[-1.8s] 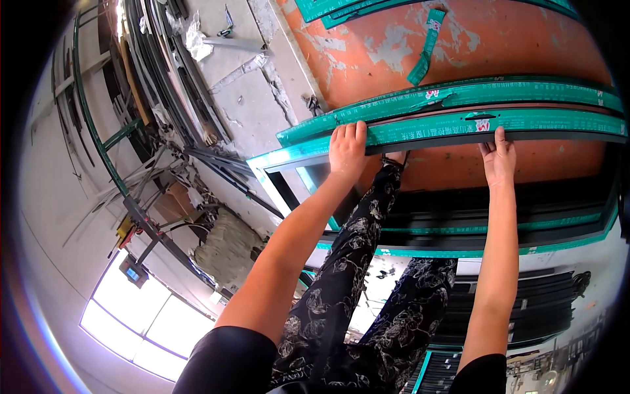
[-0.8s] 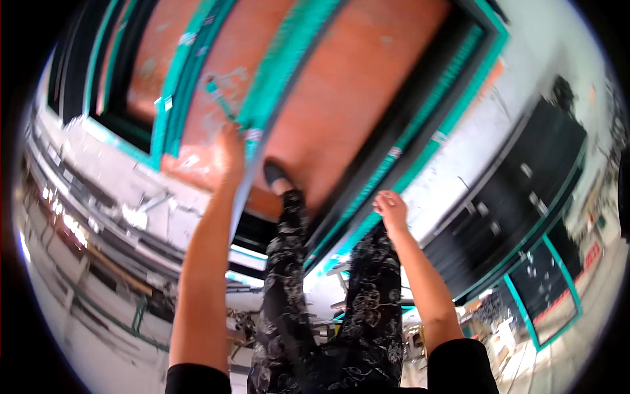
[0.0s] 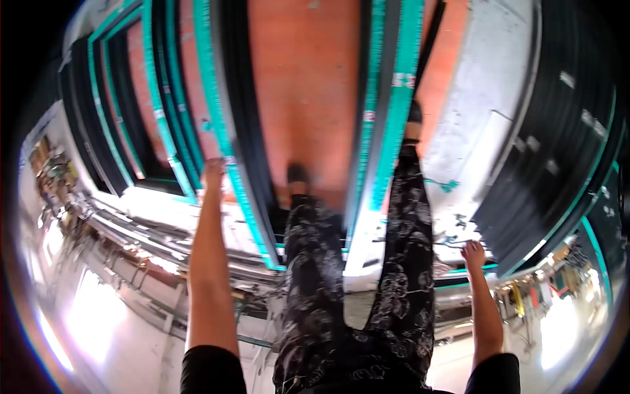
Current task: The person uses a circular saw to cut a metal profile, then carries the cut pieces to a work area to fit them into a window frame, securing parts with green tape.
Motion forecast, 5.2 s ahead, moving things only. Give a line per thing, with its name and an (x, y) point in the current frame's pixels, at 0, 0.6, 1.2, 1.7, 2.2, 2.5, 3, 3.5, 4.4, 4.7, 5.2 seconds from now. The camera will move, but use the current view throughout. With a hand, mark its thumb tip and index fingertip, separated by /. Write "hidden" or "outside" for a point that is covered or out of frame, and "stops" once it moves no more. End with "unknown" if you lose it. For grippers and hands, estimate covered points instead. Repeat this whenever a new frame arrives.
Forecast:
black window frame with teal protective film: (310, 113) (313, 144) (288, 159) (316, 159) (333, 149) (343, 133) (335, 128) (336, 129) (329, 144) stops
yellow-handled scissors: hidden (437, 280) (433, 281) (433, 278) (357, 215) (277, 93) (283, 91) (275, 97) (267, 116) (264, 113) (276, 195)
strip of teal protective film: (255, 157) (255, 157) (255, 157) (255, 157) (255, 157) (261, 147) (246, 136) (244, 138) (244, 147) (247, 162) (230, 218)
left hand: (222, 166)/(220, 161) (228, 129)/(227, 134) (204, 124)/(203, 125) (219, 126)/(219, 126) (246, 132)/(246, 131) (265, 132)/(255, 132) (260, 136)/(261, 135) (256, 132)/(251, 135) (248, 135)/(253, 137) (250, 156)/(255, 160) (224, 210)/(229, 212)
right hand: (465, 244)/(465, 243) (389, 309)/(387, 313) (434, 279)/(437, 279) (435, 277)/(435, 277) (353, 220)/(364, 205) (267, 108)/(283, 100) (266, 105)/(285, 90) (261, 107)/(280, 97) (273, 112)/(260, 103) (273, 113)/(268, 103) (288, 191)/(279, 181)

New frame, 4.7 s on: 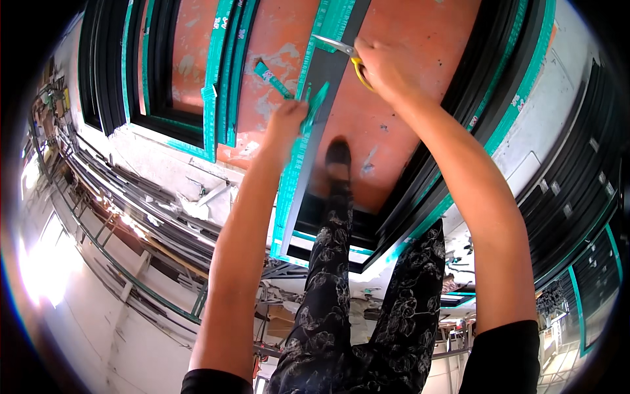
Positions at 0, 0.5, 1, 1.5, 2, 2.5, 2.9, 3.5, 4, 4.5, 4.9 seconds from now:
black window frame with teal protective film: (404, 108) (404, 108) (404, 108) (404, 108) (404, 108) (404, 108) (404, 108) (398, 165) (394, 158) (380, 137) (402, 155)
yellow-handled scissors: (354, 55) (331, 164) (362, 188) (428, 259) (431, 294) (436, 282) (433, 288) stops
bright green tape roll: (425, 183) (425, 183) (425, 183) (425, 183) (425, 183) (425, 183) (425, 183) (422, 199) (451, 228) (466, 192) (455, 214)
strip of teal protective film: (313, 108) (263, 184) (303, 225) (331, 253) (411, 283) hidden hidden hidden hidden hidden hidden
left hand: (304, 105)/(307, 111) (247, 171)/(255, 174) (234, 226)/(232, 224) (302, 246)/(305, 241) (387, 277)/(391, 271) (381, 248)/(377, 239) (410, 213)/(387, 188) (413, 226)/(397, 207) (410, 224)/(397, 206) (302, 111)/(261, 92) (311, 137)/(278, 118)
right hand: (362, 60)/(361, 46) (336, 164)/(330, 147) (358, 192)/(369, 184) (421, 260)/(430, 255) (427, 291)/(428, 293) (430, 280)/(432, 278) (424, 220)/(425, 216) (414, 198)/(420, 198) (441, 224)/(441, 221) (457, 185)/(456, 179) (451, 210)/(449, 205)

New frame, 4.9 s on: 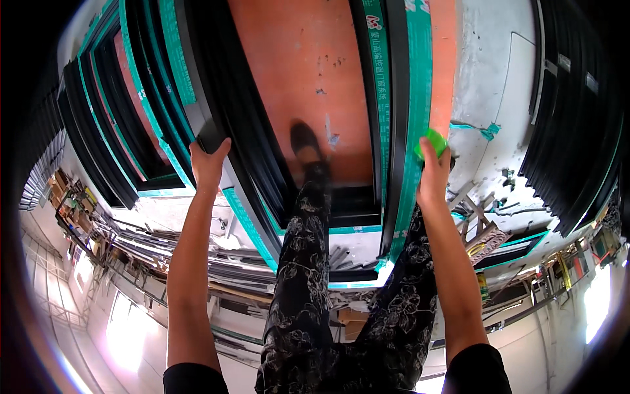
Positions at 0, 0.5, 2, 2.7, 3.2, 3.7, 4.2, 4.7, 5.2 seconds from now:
black window frame with teal protective film: (310, 108) (332, 109) (332, 116) stops
bright green tape roll: (431, 145) (412, 184) (483, 283) (455, 300) (441, 311) (411, 320) (405, 313) (396, 315) (389, 321)
left hand: (230, 140)/(204, 139) (239, 119)/(213, 109) (460, 285)/(450, 261) (430, 285)/(424, 281) (405, 293)/(404, 288) (385, 295)/(384, 293) (389, 313)/(385, 302) (375, 308)/(370, 305) (368, 311)/(365, 310)
right hand: (425, 142)/(429, 137) (409, 179)/(411, 176) (456, 295)/(489, 258) (429, 301)/(454, 281) (429, 320)/(423, 281) (405, 300)/(388, 300) (400, 287)/(383, 288) (393, 292)/(376, 295) (380, 298)/(369, 319)

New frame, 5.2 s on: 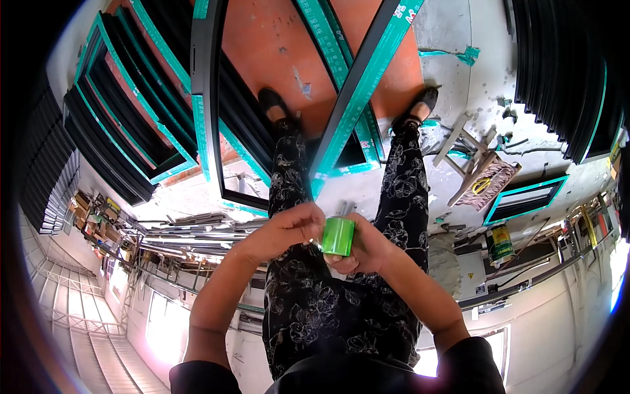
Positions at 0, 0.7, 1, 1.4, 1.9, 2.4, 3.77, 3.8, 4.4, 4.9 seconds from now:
bright green tape roll: (338, 236) (337, 233) (389, 162) (413, 58) (410, 86) (375, 53) (397, 93) (399, 93) (370, 40) (393, 89)
left hand: (320, 228)/(320, 229) (315, 238)/(312, 238) (308, 159)/(304, 160) (359, 20)/(357, 22) (373, 55)/(374, 59) (384, 57)/(370, 39) (406, 100)/(393, 75) (407, 101)/(394, 76) (382, 47)/(371, 42) (394, 98)/(391, 70)
right hand: (341, 220)/(327, 242) (346, 213)/(330, 223) (397, 156)/(388, 153) (416, 50)/(410, 55) (414, 78)/(406, 82) (394, 52)/(381, 51) (409, 85)/(394, 86) (410, 83)/(393, 83) (383, 38)/(372, 39) (406, 85)/(384, 88)

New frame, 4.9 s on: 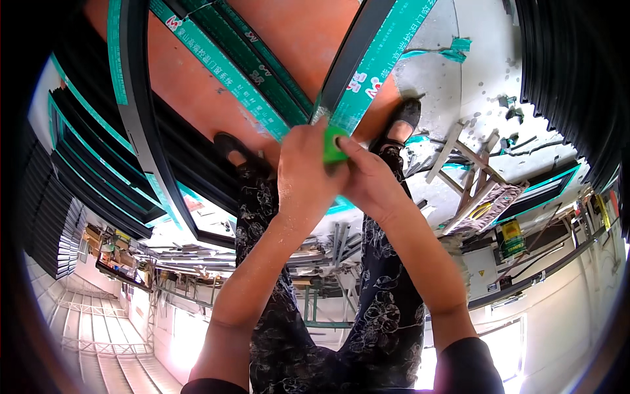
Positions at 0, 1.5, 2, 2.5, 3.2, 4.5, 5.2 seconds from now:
bright green tape roll: (335, 145) (376, 173) (348, 307) (357, 242) (178, 295) (175, 235) (190, 51)
left hand: (337, 159)/(325, 120) (334, 108)/(317, 94) (364, 86)/(316, 70) (313, 217)/(315, 197) (179, 305)/(162, 296) (73, 296)/(72, 295) (160, 57)/(154, 56)
right hand: (351, 136)/(326, 140) (373, 148)/(377, 149) (328, 322)/(327, 292) (377, 225)/(352, 214) (178, 282)/(170, 266) (159, 229)/(179, 218) (199, 37)/(191, 50)

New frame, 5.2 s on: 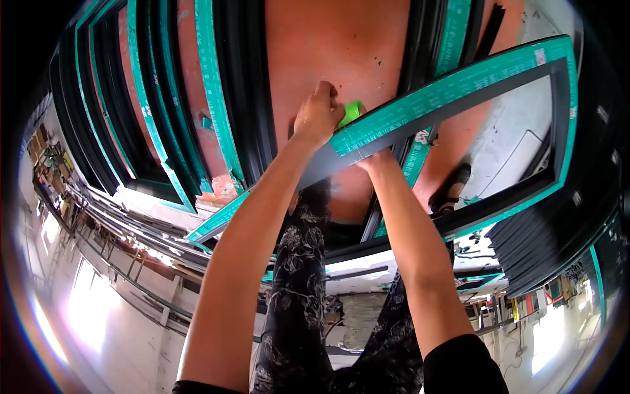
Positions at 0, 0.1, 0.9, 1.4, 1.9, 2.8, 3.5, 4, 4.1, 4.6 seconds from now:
bright green tape roll: (349, 112) (340, 104) (300, 90) (351, 156) (332, 122) (366, 174) (316, 156) (354, 191) (359, 197) (364, 236)
left hand: (340, 102)/(327, 88) (346, 107)/(327, 75) (311, 68)/(308, 88) (370, 165)/(347, 138) (324, 118)/(327, 100) (315, 129)/(316, 116) (325, 172)/(321, 136) (339, 158)/(330, 113) (349, 164)/(327, 107) (351, 147)/(328, 109)
right hand: (366, 110)/(354, 114) (355, 108)/(347, 113) (331, 151)/(326, 134) (368, 154)/(341, 155) (350, 121)/(338, 122) (377, 167)/(363, 166) (361, 158)/(346, 163) (351, 183)/(353, 179) (354, 191)/(361, 185) (358, 231)/(367, 224)

